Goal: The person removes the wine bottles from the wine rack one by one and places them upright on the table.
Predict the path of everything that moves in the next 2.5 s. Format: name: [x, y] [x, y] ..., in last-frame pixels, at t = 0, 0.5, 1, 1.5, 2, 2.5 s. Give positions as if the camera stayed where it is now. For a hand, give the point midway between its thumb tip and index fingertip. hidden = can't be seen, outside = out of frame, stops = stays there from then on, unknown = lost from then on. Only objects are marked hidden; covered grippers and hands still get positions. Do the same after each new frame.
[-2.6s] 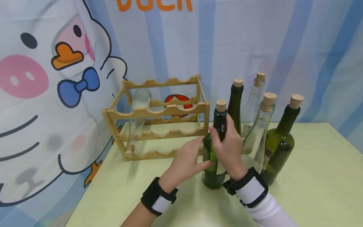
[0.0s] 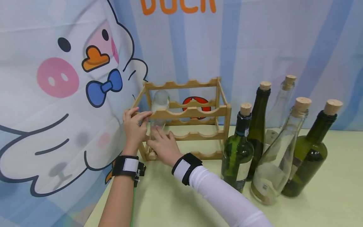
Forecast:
clear glass bottle with cork: [158, 120] [152, 140] [157, 162] [200, 183] [254, 185] [265, 180]
left hand: [153, 114] [149, 117] [157, 144] [201, 171] [248, 182] [257, 175]
right hand: [153, 144] [148, 163] [156, 199] [198, 186] [247, 144] [260, 139]

